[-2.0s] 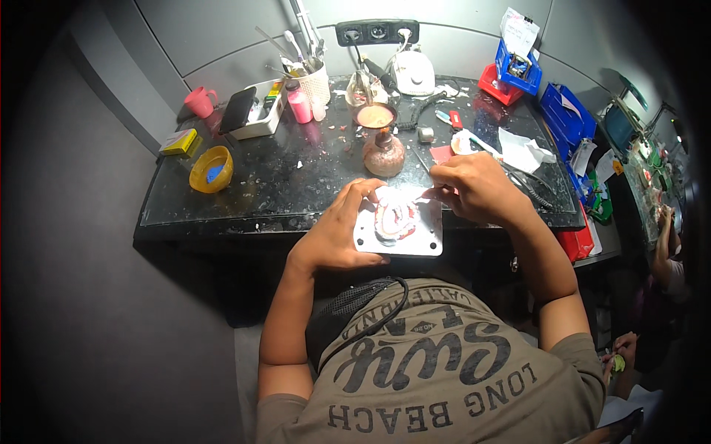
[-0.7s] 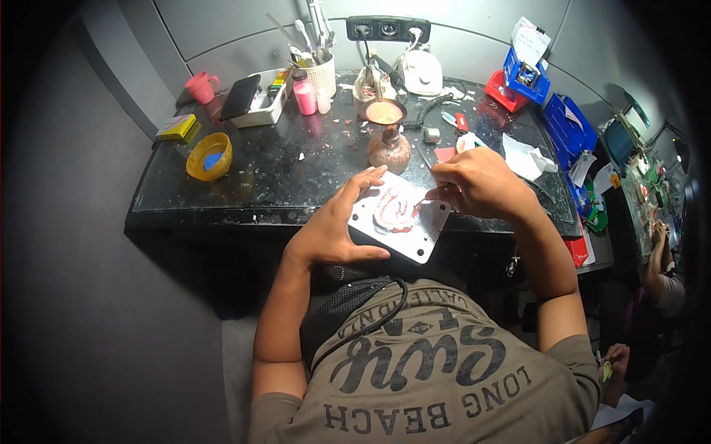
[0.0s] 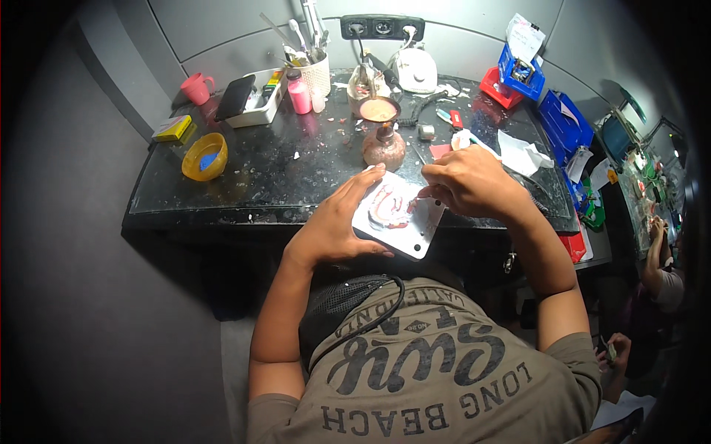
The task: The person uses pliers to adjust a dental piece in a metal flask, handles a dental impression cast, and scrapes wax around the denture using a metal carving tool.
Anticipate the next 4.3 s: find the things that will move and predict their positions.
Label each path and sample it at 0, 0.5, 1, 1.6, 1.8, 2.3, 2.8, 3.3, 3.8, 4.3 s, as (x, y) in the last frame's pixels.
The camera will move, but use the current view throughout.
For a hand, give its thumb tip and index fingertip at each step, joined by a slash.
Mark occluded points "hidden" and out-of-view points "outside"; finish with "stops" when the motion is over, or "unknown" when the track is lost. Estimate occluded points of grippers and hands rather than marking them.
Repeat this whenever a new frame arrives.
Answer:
right hand: (428, 191)/(438, 180) (428, 190)/(448, 181) (428, 198)/(448, 192) (424, 201)/(446, 201) (421, 193)/(443, 193) (426, 196)/(444, 190) (428, 190)/(442, 182) (424, 185)/(433, 172) (426, 189)/(433, 176) (415, 193)/(434, 187)

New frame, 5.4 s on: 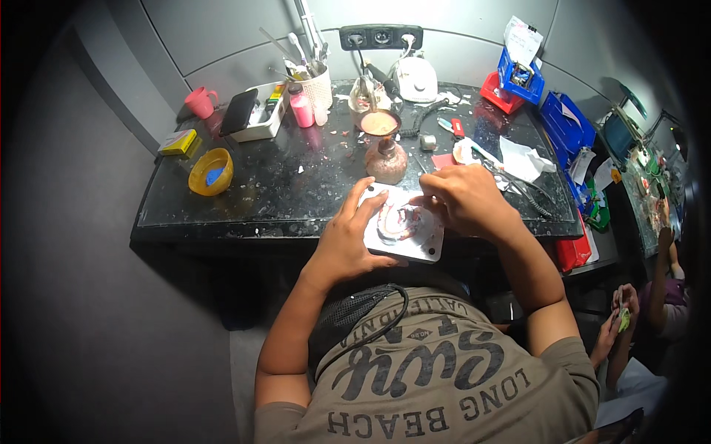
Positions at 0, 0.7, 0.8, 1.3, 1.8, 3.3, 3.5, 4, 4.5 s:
flat metal carving tool: (417, 201) (404, 196) (404, 196) (404, 194) (404, 192) (416, 202) (413, 200) (419, 181) (445, 169)
left hand: (399, 261)/(384, 193) (387, 262)/(391, 193) stops
right hand: (424, 201)/(433, 191) (410, 198)/(421, 179) (411, 198)/(420, 178) (409, 197)/(419, 179) (412, 198)/(424, 179) (416, 197)/(433, 189) (415, 197)/(427, 187) (420, 181)/(435, 176) (501, 193)/(519, 168)

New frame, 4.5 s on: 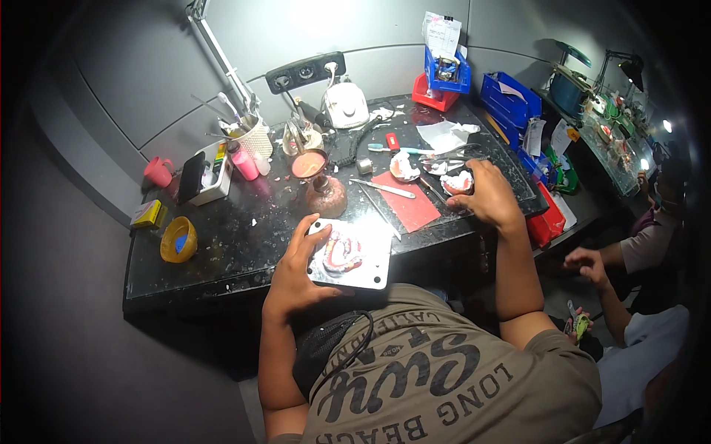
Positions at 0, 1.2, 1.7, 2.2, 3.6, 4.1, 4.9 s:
white dental cast with pink wax: (457, 182) (404, 268) (414, 253) (434, 238) (446, 212) (449, 215) (418, 177)
right hand: (452, 194)/(464, 164) (409, 296)/(401, 265) (401, 276)/(427, 263) (402, 260)/(451, 244) (404, 239)/(440, 215) (404, 242)/(442, 216) (398, 194)/(407, 179)

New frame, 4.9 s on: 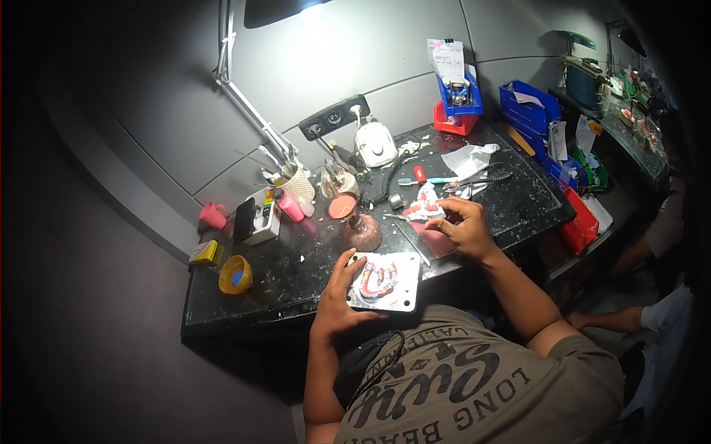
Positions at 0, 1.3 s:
right hand: (425, 223)/(433, 208) (432, 216)/(414, 212)

